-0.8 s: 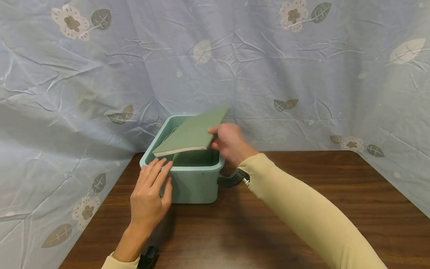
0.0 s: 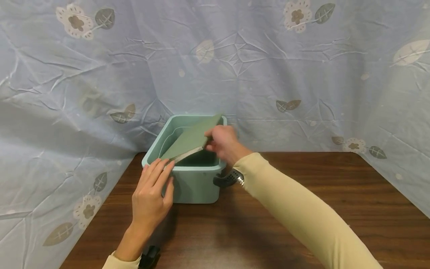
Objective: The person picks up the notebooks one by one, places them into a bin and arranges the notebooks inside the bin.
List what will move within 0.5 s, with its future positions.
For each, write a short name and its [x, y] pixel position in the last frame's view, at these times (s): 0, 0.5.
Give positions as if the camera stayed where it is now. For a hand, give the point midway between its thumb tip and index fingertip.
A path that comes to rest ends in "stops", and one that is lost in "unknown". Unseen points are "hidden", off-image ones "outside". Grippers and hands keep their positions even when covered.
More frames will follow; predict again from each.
green notebook: [193, 140] [196, 155]
right hand: [202, 131] [210, 121]

